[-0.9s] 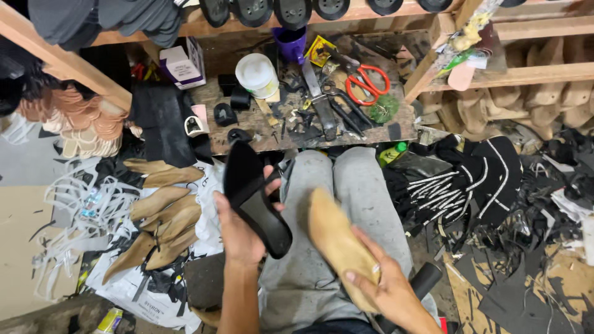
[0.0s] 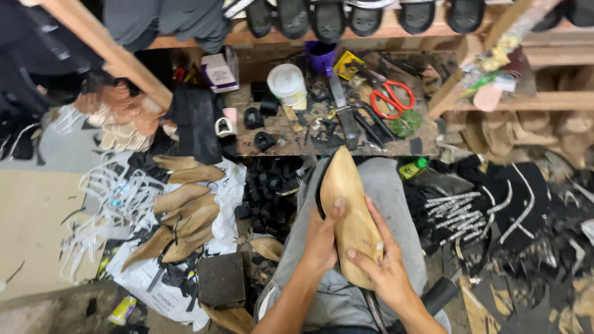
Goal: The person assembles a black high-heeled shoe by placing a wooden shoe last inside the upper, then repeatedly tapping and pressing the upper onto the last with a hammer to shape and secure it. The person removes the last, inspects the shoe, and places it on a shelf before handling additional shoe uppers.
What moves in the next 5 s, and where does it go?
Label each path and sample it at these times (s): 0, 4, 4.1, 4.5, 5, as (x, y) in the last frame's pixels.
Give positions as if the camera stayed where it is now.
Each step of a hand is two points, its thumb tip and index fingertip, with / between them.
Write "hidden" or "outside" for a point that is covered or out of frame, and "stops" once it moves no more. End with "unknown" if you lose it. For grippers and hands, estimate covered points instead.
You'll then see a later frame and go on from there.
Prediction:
wooden shoe last: (353, 218) (330, 127) stops
black shoe sole: (320, 193) (311, 131) (311, 131) (311, 131) hidden
large stack of black rhinestone-trimmed shoe uppers: (501, 204) (552, 181) (566, 195) outside (510, 190)
right hand: (348, 252)/(369, 199) (542, 183)/(553, 195) (555, 201)/(568, 206) outside (563, 274)/(543, 259)

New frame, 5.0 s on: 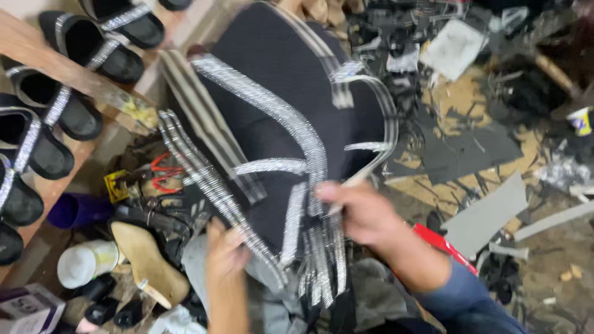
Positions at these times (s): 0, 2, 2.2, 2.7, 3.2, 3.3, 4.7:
large stack of black rhinestone-trimmed shoe uppers: (278, 148) (237, 271) (237, 271) (230, 300) outside stops
stack of black rhinestone-trimmed shoe uppers: hidden (338, 105) (367, 124) (393, 128) (376, 161) (378, 168) outside
left hand: (249, 223)/(248, 199) (232, 294)/(209, 294) (235, 287)/(210, 285) outside (335, 227)/(352, 213) (333, 234)/(347, 221) outside
right hand: (329, 192)/(316, 193) (336, 105)/(338, 98) (382, 120)/(379, 107) (436, 166)/(424, 110) (430, 180)/(423, 152) (429, 175)/(424, 151) (200, 301)/(176, 268)

